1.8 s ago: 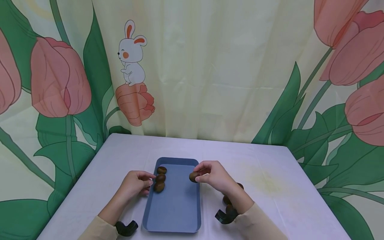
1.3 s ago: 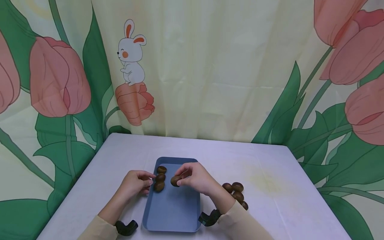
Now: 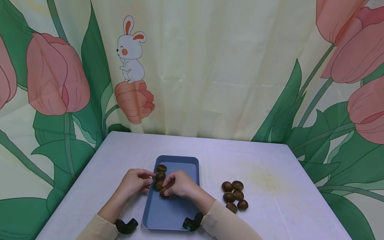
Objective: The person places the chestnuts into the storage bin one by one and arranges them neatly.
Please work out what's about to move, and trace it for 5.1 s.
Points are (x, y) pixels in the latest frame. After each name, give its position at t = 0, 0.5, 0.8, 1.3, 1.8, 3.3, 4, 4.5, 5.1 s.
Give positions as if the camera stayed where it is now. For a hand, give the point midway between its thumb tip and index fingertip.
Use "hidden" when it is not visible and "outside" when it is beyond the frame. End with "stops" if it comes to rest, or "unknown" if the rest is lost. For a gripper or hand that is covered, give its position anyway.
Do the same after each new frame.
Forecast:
brown chestnut: (164, 193) (164, 193) (162, 195) (157, 195) stops
right hand: (165, 193) (167, 193) (167, 194) (164, 194) (167, 187) (212, 172) (235, 173) (241, 181) (239, 184)

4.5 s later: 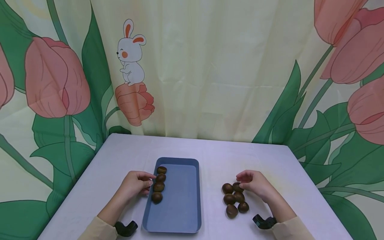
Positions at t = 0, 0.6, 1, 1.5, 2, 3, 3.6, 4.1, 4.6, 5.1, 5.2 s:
brown chestnut: (238, 187) (237, 186) (238, 182) (231, 179) (218, 178) (183, 181) (166, 195) (162, 202) (164, 205) stops
right hand: (241, 183) (240, 185) (241, 183) (233, 179) (220, 178) (185, 182) (166, 197) (162, 205) (166, 207) stops

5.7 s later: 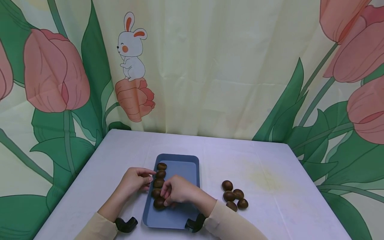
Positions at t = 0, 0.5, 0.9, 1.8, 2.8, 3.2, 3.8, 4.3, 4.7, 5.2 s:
right hand: (165, 204) (162, 202) (165, 200) (177, 187) (207, 176) (220, 176) (230, 180) stops

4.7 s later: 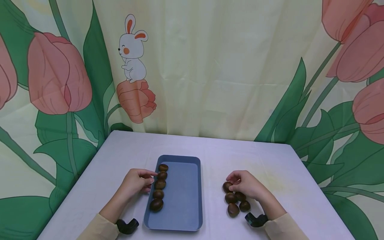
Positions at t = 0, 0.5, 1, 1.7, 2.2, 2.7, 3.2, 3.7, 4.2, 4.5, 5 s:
brown chestnut: (228, 187) (228, 183) (224, 181) (211, 176) (200, 171) (191, 166) (181, 165) (177, 165) (175, 168) stops
right hand: (230, 187) (230, 184) (226, 182) (214, 176) (203, 170) (193, 166) (183, 164) (178, 166) stops

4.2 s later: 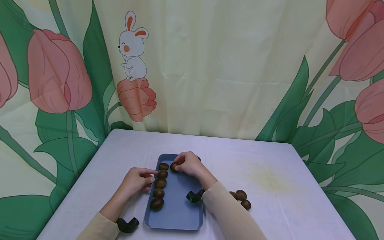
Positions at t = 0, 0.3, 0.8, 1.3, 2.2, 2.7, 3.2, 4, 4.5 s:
right hand: (176, 166) (176, 165) (176, 165) (179, 163) (191, 161) (200, 162) (211, 167) (229, 176) (237, 182)

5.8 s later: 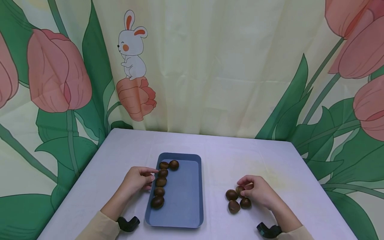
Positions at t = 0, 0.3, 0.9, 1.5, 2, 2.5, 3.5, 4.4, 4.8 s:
brown chestnut: (241, 191) (240, 189) (234, 182) (224, 176) (208, 172) (195, 168) (179, 172) (176, 174) (173, 173)
right hand: (242, 191) (241, 188) (235, 181) (224, 176) (209, 171) (195, 167) (179, 172) stops

